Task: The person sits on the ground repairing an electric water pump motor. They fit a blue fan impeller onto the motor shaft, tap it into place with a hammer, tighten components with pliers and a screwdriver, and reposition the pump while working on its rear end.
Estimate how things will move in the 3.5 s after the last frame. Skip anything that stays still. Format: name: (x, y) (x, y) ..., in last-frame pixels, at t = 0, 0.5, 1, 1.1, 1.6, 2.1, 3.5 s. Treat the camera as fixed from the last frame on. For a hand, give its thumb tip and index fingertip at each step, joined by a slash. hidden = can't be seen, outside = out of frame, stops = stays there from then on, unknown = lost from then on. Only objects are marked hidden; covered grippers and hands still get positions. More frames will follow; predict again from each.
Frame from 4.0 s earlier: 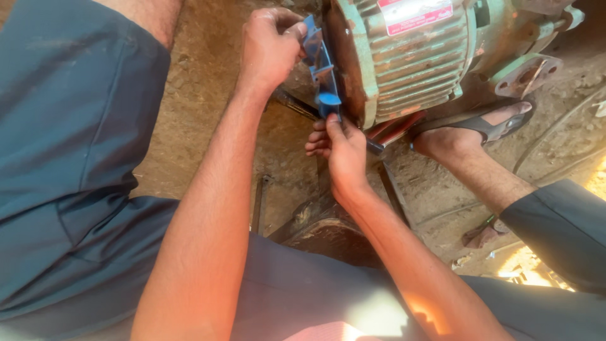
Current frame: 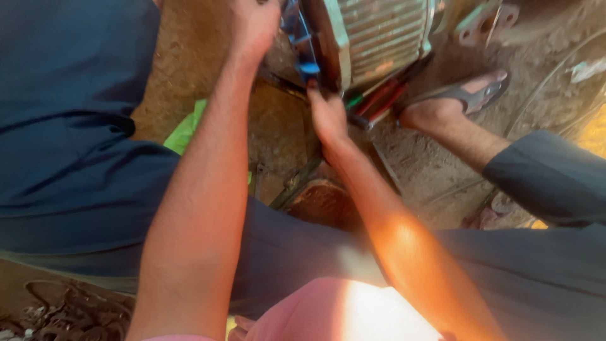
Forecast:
left hand: outside outside/(292, 3) (277, 6)/(288, 35) (276, 9)/(285, 37) (290, 39)/(301, 64) (277, 57)/(293, 66) outside/(288, 2)
right hand: (314, 87)/(312, 90) (298, 86)/(307, 86) (331, 95)/(325, 82) (343, 94)/(335, 84) (373, 93)/(359, 89) (371, 85)/(357, 80) (326, 107)/(317, 103)

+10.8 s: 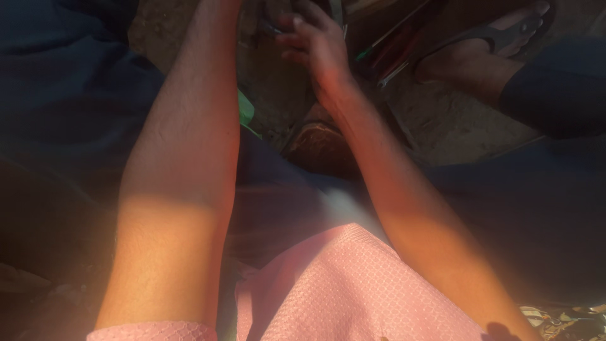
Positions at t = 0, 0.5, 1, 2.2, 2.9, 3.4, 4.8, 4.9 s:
right hand: (302, 21)/(293, 7) (305, 19)/(293, 30) (307, 31)/(297, 39) (296, 49)/(290, 46) (297, 42)/(288, 55) (300, 45)/(295, 47) (300, 44)/(300, 52) (300, 51)/(301, 54)

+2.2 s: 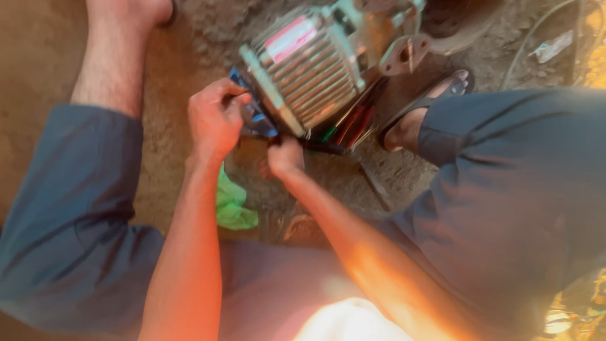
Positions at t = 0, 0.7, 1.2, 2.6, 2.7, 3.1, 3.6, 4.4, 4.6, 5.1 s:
blue fan impeller: (253, 106) (251, 103) (257, 106) (251, 102) (257, 109) (253, 107) (250, 107) (260, 101) (263, 99) (267, 97)
left hand: (240, 96)/(241, 93) (237, 77)/(234, 74) (240, 88)/(240, 87) (239, 78)/(241, 73) (243, 90)/(247, 85) (236, 94)/(247, 83) (235, 106)/(246, 96) (260, 115)/(258, 110) (262, 114)/(257, 108) (266, 118)/(263, 111)
right hand: (273, 140)/(267, 136) (272, 136)/(267, 145) (276, 136)/(272, 137) (275, 136)/(277, 140) (276, 139)/(278, 139) (275, 145)/(273, 141) (273, 141)/(273, 138) (282, 138)/(285, 132) (282, 132)/(285, 127) (281, 135)/(284, 123)

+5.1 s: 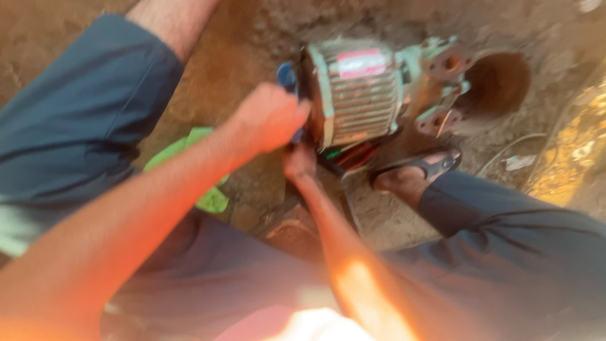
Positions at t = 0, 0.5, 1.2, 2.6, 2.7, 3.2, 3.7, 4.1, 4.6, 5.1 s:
blue fan impeller: (292, 99) (290, 101) (286, 100) (282, 99) (281, 96) (278, 98) (277, 99) (235, 119) (266, 135) (270, 140)
left hand: (289, 119)/(289, 112) (286, 116)/(288, 109) (282, 95)/(286, 85) (277, 108)/(281, 97) (279, 118)/(281, 108) (274, 110)/(276, 98) (266, 96)/(275, 85) (228, 105)/(229, 91) (250, 116)/(252, 111) (258, 131)/(253, 126)
right hand: (284, 139)/(290, 128) (287, 141)/(288, 136) (285, 142)/(282, 144) (282, 139)/(284, 135) (280, 140)/(285, 130) (277, 141)/(276, 134) (278, 136)/(277, 138) (244, 149)/(246, 149) (342, 140)/(342, 144) (355, 143)/(357, 142)

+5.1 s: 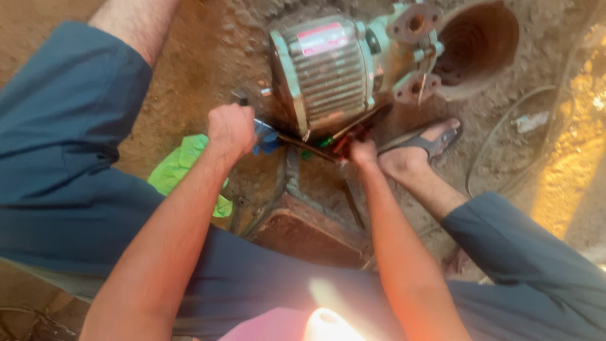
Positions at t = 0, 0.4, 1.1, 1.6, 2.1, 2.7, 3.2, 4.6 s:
red-handled pliers: (355, 137) (359, 129) (372, 133) (366, 178) (237, 164) (246, 150) (248, 147) (266, 135)
left hand: (249, 130)/(244, 126) (260, 98)/(261, 88) (245, 97)/(239, 96) (325, 101)/(313, 106) (309, 105)/(316, 124) (315, 101)/(318, 123) (315, 106)/(313, 124) (338, 105)/(334, 117)
right hand: (350, 128)/(354, 127) (342, 128)/(359, 125) (363, 122)/(363, 128) (400, 148)/(403, 160) (305, 125)/(305, 119) (306, 123)/(302, 120) (312, 132)/(310, 137) (333, 136)/(330, 143)

